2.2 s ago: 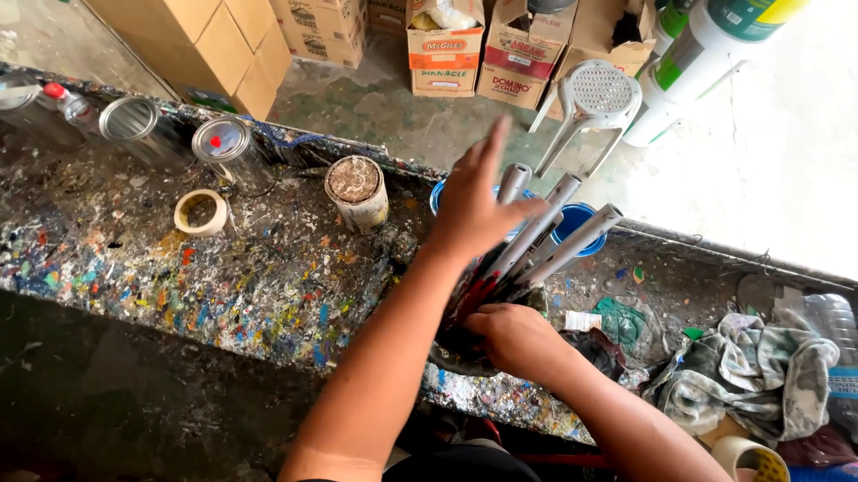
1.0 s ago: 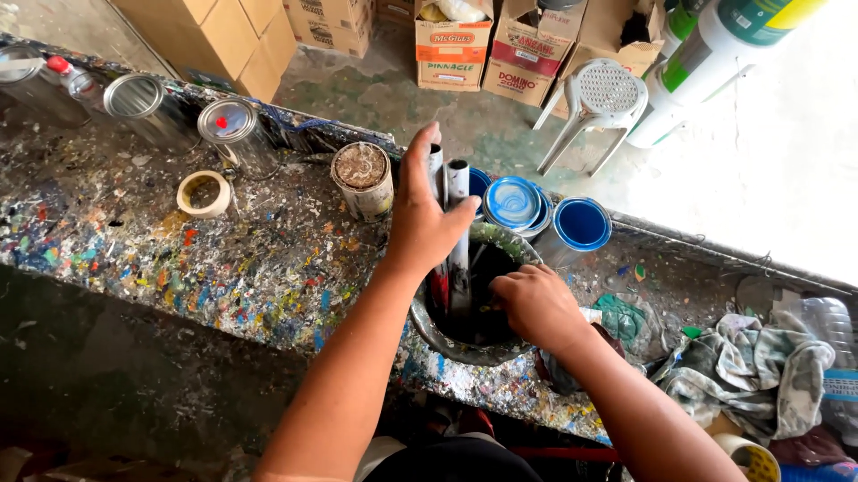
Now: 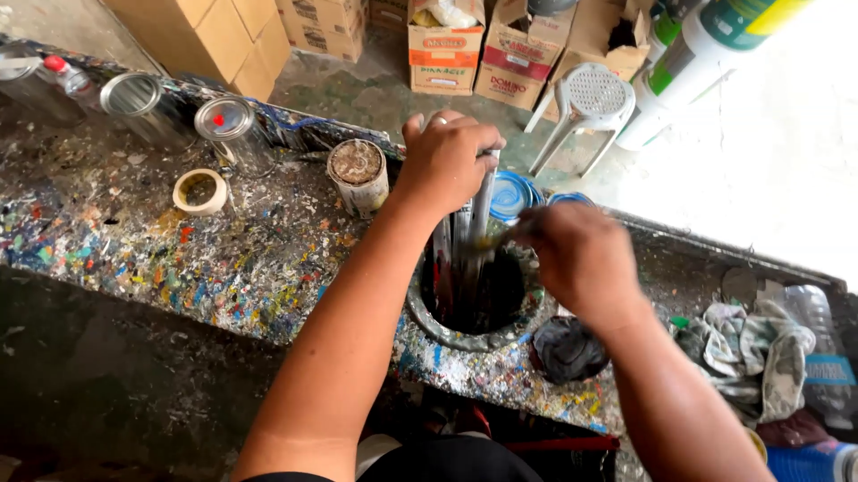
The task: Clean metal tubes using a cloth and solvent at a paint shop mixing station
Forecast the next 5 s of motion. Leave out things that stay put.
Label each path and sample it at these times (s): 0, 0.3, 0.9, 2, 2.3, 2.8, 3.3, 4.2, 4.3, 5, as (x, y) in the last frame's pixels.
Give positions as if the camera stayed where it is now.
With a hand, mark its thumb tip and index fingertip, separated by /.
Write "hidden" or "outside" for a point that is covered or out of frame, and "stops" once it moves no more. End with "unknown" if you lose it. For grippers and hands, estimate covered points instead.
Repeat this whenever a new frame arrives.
silver metal tube: (479, 228) (478, 236) (484, 237) (469, 250) (468, 244) (462, 244) (465, 237) (466, 237) (460, 237) (470, 236)
red-stained metal tube: (442, 241) (445, 244) (458, 240) (431, 256) (446, 242) hidden hidden hidden hidden hidden
small paintbrush: (493, 242) hidden hidden (473, 320) (471, 321) hidden hidden (475, 310) stops
left hand: (493, 164)/(496, 153) (489, 166)/(493, 153) (508, 170)/(512, 161) (515, 185)/(514, 169) (502, 188)/(492, 159) (480, 176)/(460, 163) (468, 186)/(465, 152) (474, 187)/(470, 154) (477, 184)/(473, 152) (493, 191)/(470, 164)
right hand: (514, 245)/(526, 240) (481, 311)/(488, 306) (491, 303)/(493, 300) (474, 316)/(485, 311) (468, 322)/(477, 309) (460, 328)/(475, 314) (457, 326)/(474, 308) (471, 315)/(486, 304) stops

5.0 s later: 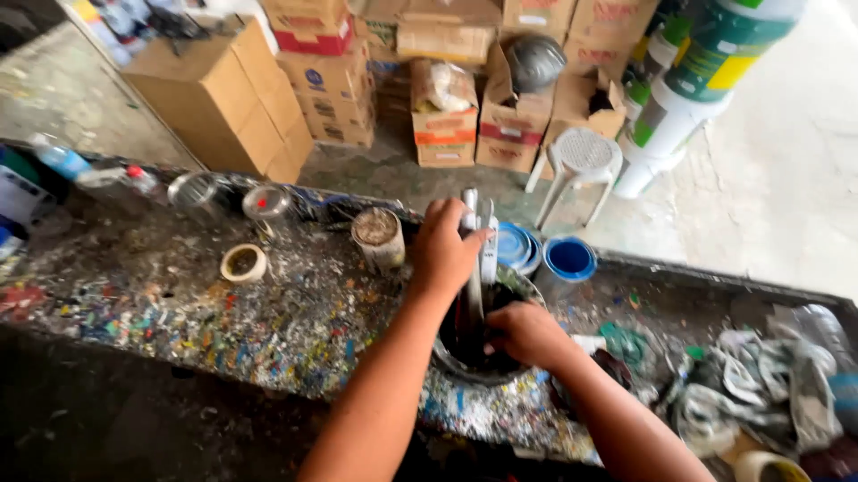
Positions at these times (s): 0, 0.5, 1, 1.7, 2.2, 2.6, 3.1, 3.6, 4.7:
silver metal tube: (473, 274) (476, 274) (478, 280) (480, 246) (478, 276) (478, 271) (476, 274) (473, 262) (432, 261)
small paintbrush: (489, 347) (485, 338) (488, 339) (496, 340) (498, 347) (495, 282) (494, 285) (495, 274) (512, 349)
left hand: (489, 237)/(468, 217) (485, 228)/(487, 199) (484, 227)/(499, 203) (495, 161)/(486, 145) (486, 221)/(482, 205) (487, 215)/(480, 208) (493, 221)/(474, 202) (490, 203)/(475, 177) (396, 216)/(392, 190)
right hand: (483, 351)/(499, 341) (494, 330)/(499, 318) (492, 340)/(503, 330) (499, 339)/(507, 330) (496, 342)/(507, 333) (505, 287)/(518, 283) (500, 292)/(516, 284) (506, 285)/(517, 273) (526, 360)/(529, 314)

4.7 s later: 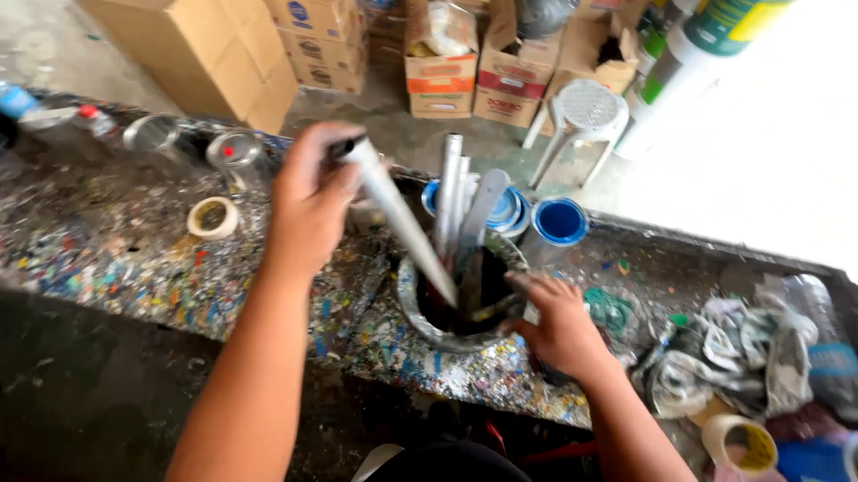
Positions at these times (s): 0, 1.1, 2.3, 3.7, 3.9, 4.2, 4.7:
silver metal tube: (399, 221) (352, 347) (303, 369) (281, 376) (277, 377) (305, 359) (319, 329)
small paintbrush: (493, 309) (474, 283) stops
dark gray cloth: (552, 364) (558, 379) (243, 371) (267, 393) (195, 420) (155, 424) (72, 475)
left hand: (356, 168)/(352, 136) (249, 431)/(247, 402) (216, 470)/(208, 441) unknown
right hand: (506, 322)/(512, 275) (551, 369)/(544, 346) (351, 317)/(350, 308) (395, 294)/(368, 292) (343, 320)/(326, 304) (317, 308)/(326, 301) (271, 331)/(273, 328)

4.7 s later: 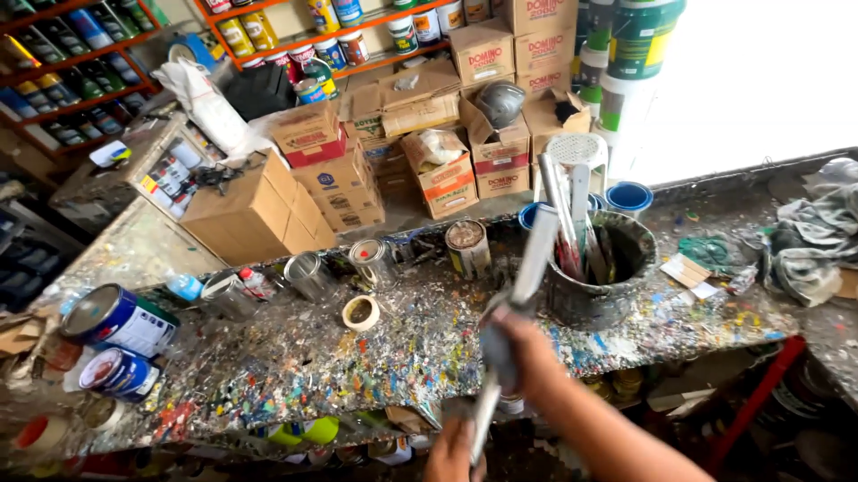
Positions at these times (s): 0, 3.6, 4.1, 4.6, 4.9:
dark gray cloth: (500, 348) hidden hidden (679, 271) (679, 271)

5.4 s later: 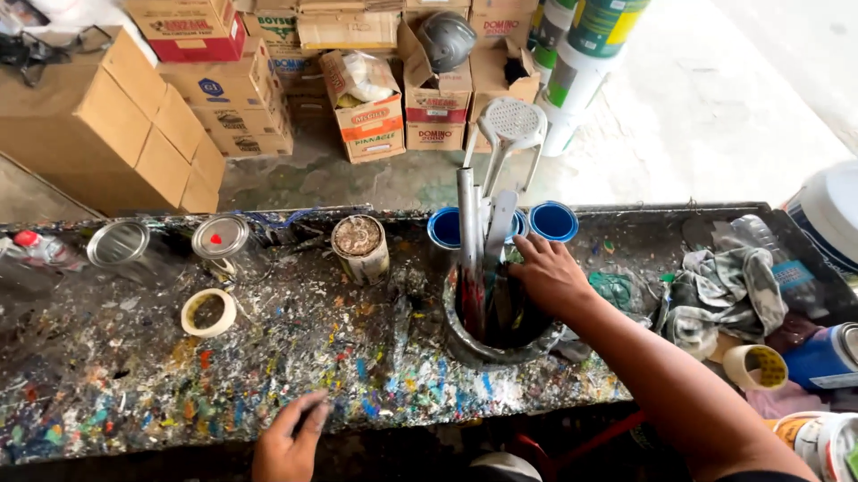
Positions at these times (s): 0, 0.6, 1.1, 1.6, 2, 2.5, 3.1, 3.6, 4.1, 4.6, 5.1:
silver metal tube: (480, 248) (478, 257) (491, 261) (505, 274) (511, 268) (474, 273) (515, 258) (499, 266) (504, 279) (501, 265) (506, 266)
red-stained metal tube: (469, 252) (470, 251) (464, 257) (472, 274) (464, 260) (520, 229) stops
small paintbrush: (505, 288) (512, 324) (516, 326) (540, 264) (510, 312) (512, 333) (536, 286) (523, 263) (516, 273) (513, 285) (532, 271)
left hand: (326, 407)/(326, 391) (487, 207)/(456, 178) (478, 203)/(451, 138) (521, 210)/(521, 206) (520, 218)/(521, 218) (474, 223)/(456, 202) (528, 216)/(519, 193) (506, 222)/(500, 204) (511, 224)/(509, 207) (510, 215)/(516, 197) (514, 223)/(527, 202)
right hand: (521, 279)/(509, 272) (514, 336)/(511, 322) (516, 334)/(521, 323) (570, 258)/(574, 247) (535, 300)/(541, 299) (511, 337)/(516, 330) (552, 271)/(555, 266) (544, 268)/(550, 264) (544, 269)/(544, 275) (543, 267)/(550, 268) (555, 259)/(561, 248)

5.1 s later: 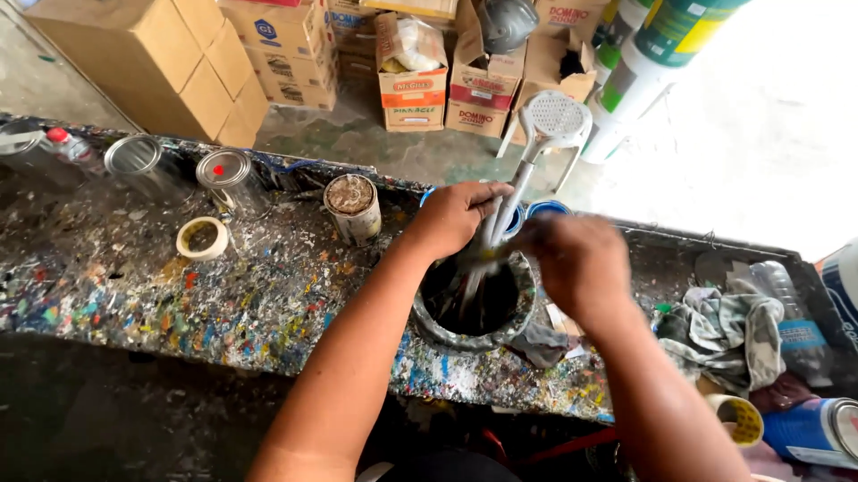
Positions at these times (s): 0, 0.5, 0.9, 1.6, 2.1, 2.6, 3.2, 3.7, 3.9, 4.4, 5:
silver metal tube: (483, 252) (475, 248) (476, 243) (479, 245) (480, 224) (470, 251) (468, 257) (446, 207) (400, 223) (345, 350) (384, 344)
small paintbrush: (491, 256) (482, 276) (482, 280) (481, 275) (483, 306) (471, 311) (474, 314) (490, 317) (492, 324) (489, 304) (489, 304)
dark gray cloth: (542, 343) (542, 343) (542, 343) (542, 343) (542, 343) (542, 343) (542, 343) (542, 343) (542, 343) (542, 343) (529, 357)
left hand: (493, 208)/(511, 188) (487, 204)/(494, 177) (490, 199)/(496, 177) (498, 206)/(498, 179) (504, 163)/(502, 130) (495, 193)/(495, 180) (496, 202)/(493, 182) (425, 114)/(412, 102) (361, 163)/(345, 146) (254, 413)/(243, 393) (297, 424)/(283, 410)
right hand: (521, 250)/(529, 240) (504, 265)/(512, 260) (511, 270)/(514, 264) (513, 258)/(520, 251) (496, 300)/(501, 291) (488, 300)/(497, 298) (477, 319)/(481, 307) (504, 322)/(513, 310) (499, 327)/(497, 302) (552, 341)/(559, 321) (532, 354)/(545, 342)

